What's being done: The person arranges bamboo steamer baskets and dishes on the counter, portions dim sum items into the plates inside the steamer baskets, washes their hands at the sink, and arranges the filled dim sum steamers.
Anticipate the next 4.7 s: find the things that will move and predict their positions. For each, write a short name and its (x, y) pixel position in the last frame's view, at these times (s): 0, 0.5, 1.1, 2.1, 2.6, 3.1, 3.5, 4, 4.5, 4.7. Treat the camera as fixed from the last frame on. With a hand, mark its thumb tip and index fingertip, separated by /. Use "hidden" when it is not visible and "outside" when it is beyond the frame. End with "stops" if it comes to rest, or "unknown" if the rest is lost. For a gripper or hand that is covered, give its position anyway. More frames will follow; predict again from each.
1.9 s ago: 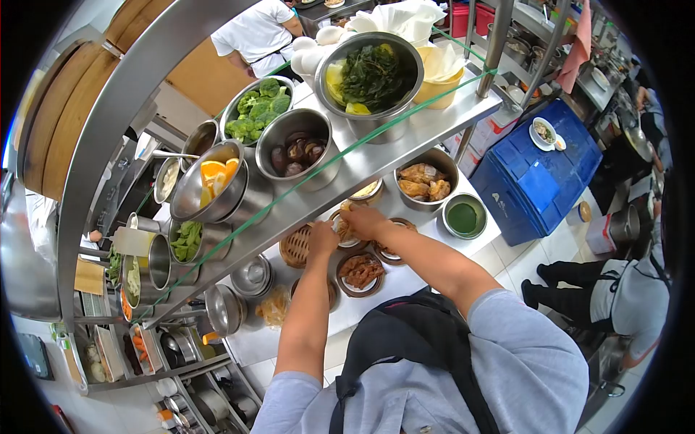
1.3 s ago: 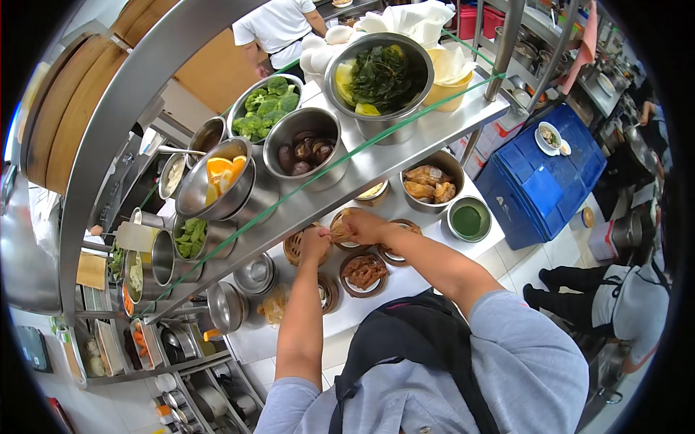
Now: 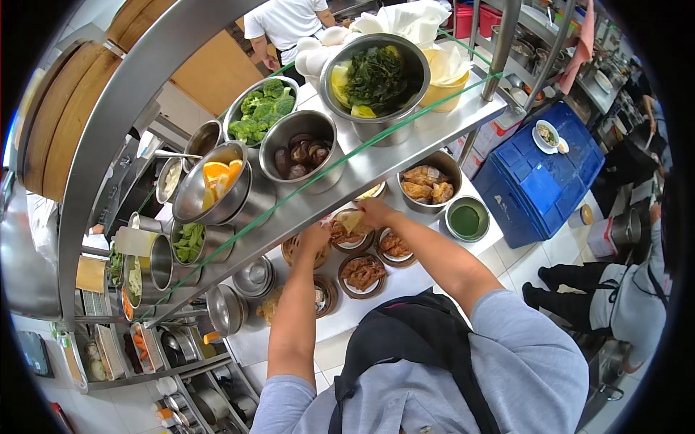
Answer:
clear plastic food bag with orange sauce: (350, 219) (363, 213) (377, 206) (281, 301) (167, 380) hidden hidden hidden hidden hidden
crumpled sauce-stained plastic bag: (269, 308) (269, 308) (269, 308) (269, 310) (168, 392) hidden hidden hidden hidden hidden
left hand: (326, 218)/(325, 212) (355, 240)/(349, 212) (354, 236)/(346, 211) (289, 302)/(278, 300) (172, 383)/(167, 387) (169, 358)/(167, 354) (327, 265)/(329, 259) (370, 188)/(361, 182) (349, 192)/(347, 193) (349, 222)/(347, 223)
right hand: (362, 215)/(363, 212) (367, 207)/(360, 203) (386, 207)/(370, 198) (303, 311)/(304, 309) (340, 261)/(341, 259) (412, 262)/(413, 259) (455, 282)/(454, 279) (499, 327)/(498, 327) (511, 318)/(509, 317) (506, 305)/(504, 304)

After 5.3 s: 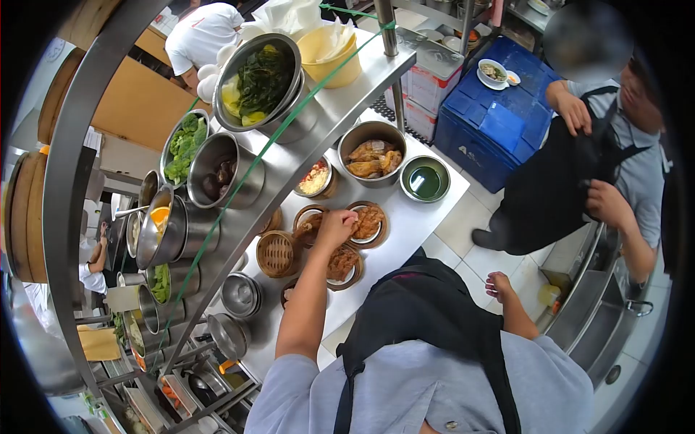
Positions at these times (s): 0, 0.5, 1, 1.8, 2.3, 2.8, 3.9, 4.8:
left hand: (353, 215)/(355, 213) (317, 184)/(316, 181) (318, 170)/(313, 173) (331, 263)/(334, 260) (311, 222)/(311, 221) (313, 165)/(316, 163) (304, 226)/(303, 225) (350, 220)/(349, 216)
right hand: (490, 273)/(488, 273) (491, 295)/(489, 295) (499, 293)/(498, 293) (487, 281)/(486, 281) (487, 266)/(486, 266) (497, 291)/(496, 291) (488, 274)/(486, 274) (486, 275)/(485, 275)

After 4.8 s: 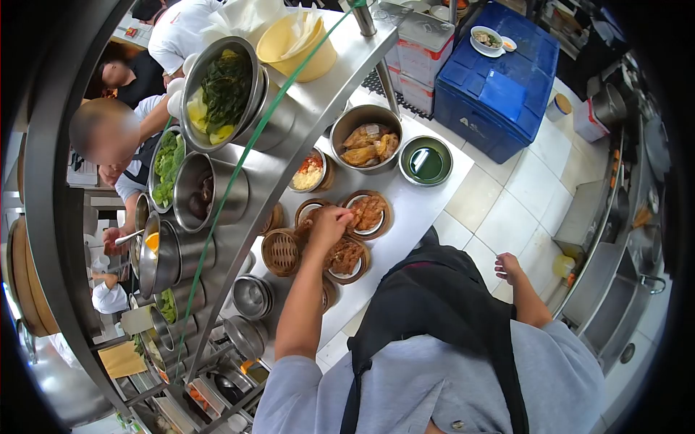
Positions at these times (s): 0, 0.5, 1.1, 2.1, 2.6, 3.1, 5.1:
left hand: (350, 213)/(348, 208) (355, 211)/(353, 209) (346, 217)/(345, 218) (334, 258)/(331, 256) (332, 235)/(327, 228) (572, 199)/(575, 192) unknown
right hand: (498, 254)/(496, 254) (498, 255)/(497, 256) (499, 251)/(497, 251) (512, 226)/(510, 228) (576, 274)/(577, 271) (640, 288)/(641, 295) unknown

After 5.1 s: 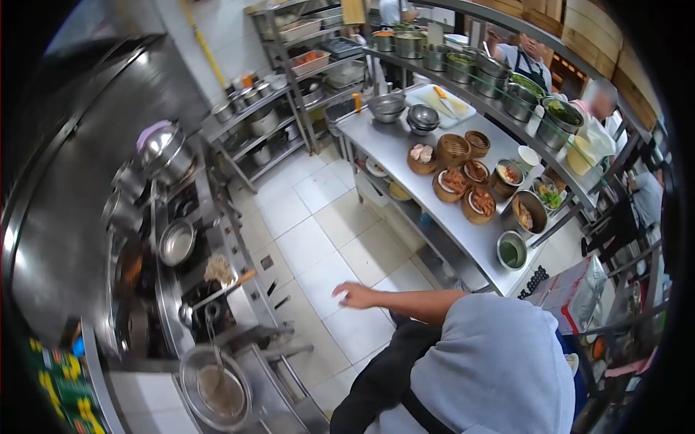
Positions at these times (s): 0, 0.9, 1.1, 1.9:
bamboo steamer with pale dumplings: (422, 157) (411, 158) (396, 157) (330, 136)

